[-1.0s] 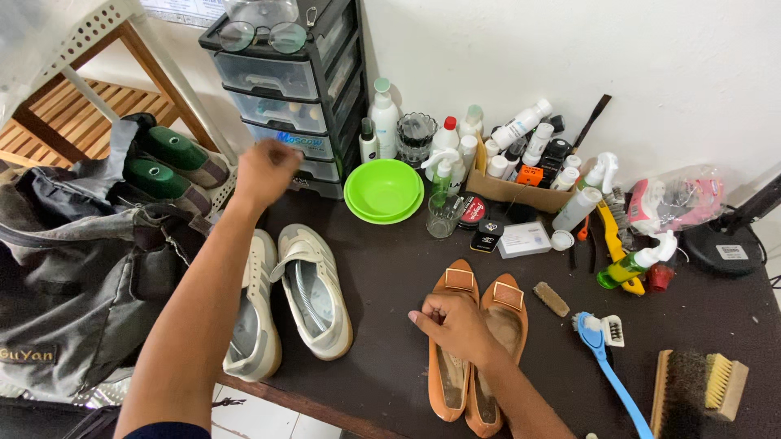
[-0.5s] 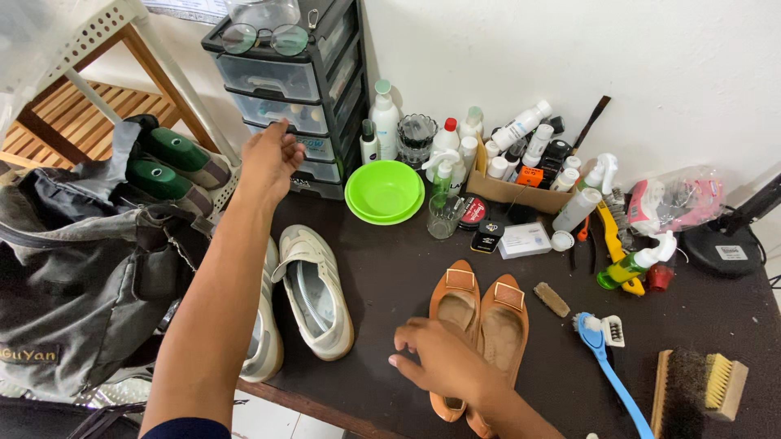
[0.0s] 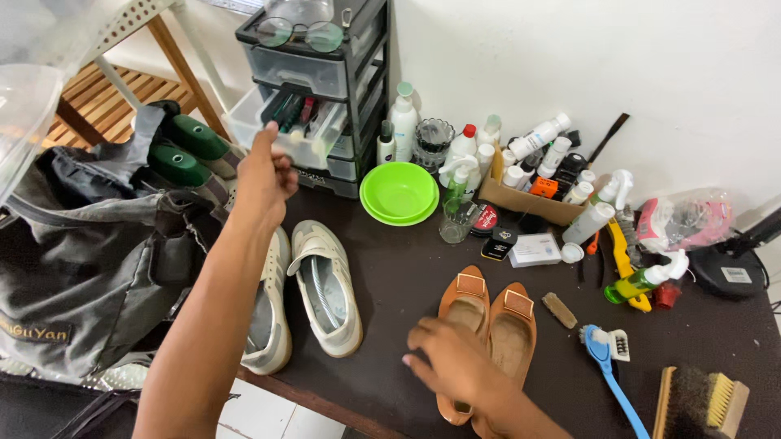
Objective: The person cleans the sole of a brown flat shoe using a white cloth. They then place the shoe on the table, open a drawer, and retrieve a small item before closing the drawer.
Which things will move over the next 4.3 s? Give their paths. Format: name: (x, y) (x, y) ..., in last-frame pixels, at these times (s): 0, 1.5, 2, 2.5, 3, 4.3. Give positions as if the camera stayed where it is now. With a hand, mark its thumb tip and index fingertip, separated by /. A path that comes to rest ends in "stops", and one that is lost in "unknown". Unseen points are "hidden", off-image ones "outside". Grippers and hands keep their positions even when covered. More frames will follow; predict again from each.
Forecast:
clear plastic drawer with pens and small items: (283, 129) (302, 113) stops
clear plastic drawer with blue label and blue cloth: (337, 149) (337, 149) (316, 138) (291, 159) (286, 166) (310, 147)
left hand: (273, 129)/(280, 159) (314, 139)/(302, 124) (314, 142)/(314, 148) (280, 175)/(277, 192) (278, 190)/(276, 194) (437, 374)/(429, 364)
right hand: (406, 363)/(419, 359) (401, 341)/(411, 331) (401, 350)/(409, 338) (405, 354)/(409, 334) (409, 352)/(403, 324) (515, 422)/(515, 415)

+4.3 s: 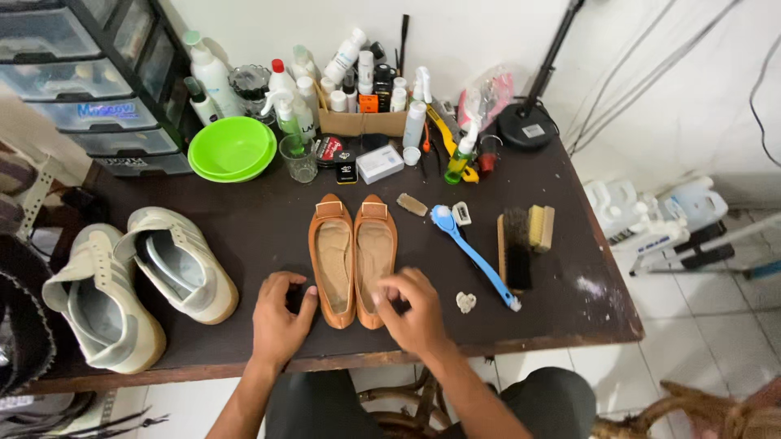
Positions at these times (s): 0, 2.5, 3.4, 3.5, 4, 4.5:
right hand: (376, 298)/(378, 294) (466, 261)/(441, 225) (390, 424)/(351, 380) outside/(345, 395) outside unknown

